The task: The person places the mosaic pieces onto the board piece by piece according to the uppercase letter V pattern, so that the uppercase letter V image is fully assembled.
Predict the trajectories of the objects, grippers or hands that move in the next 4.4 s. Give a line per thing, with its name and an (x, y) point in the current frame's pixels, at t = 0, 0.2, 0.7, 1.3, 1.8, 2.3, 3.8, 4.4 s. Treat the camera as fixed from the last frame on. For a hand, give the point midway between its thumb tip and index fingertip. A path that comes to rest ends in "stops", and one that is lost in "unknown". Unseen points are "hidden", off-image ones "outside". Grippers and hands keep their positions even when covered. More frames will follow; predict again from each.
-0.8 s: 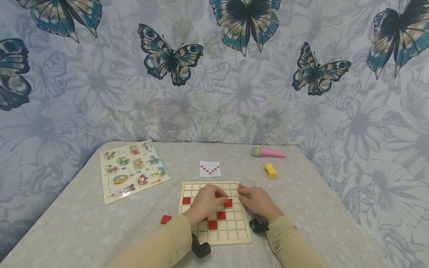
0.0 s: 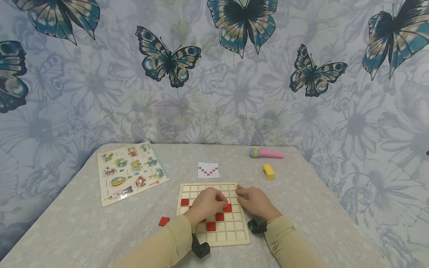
red square mosaic tile: (164, 221) (164, 221) (164, 221) (165, 221) (166, 219) (166, 218) (167, 214) (210, 197)
left hand: (222, 204) (222, 205) (190, 199) (164, 214) (161, 217) (160, 216) (161, 209) (204, 194)

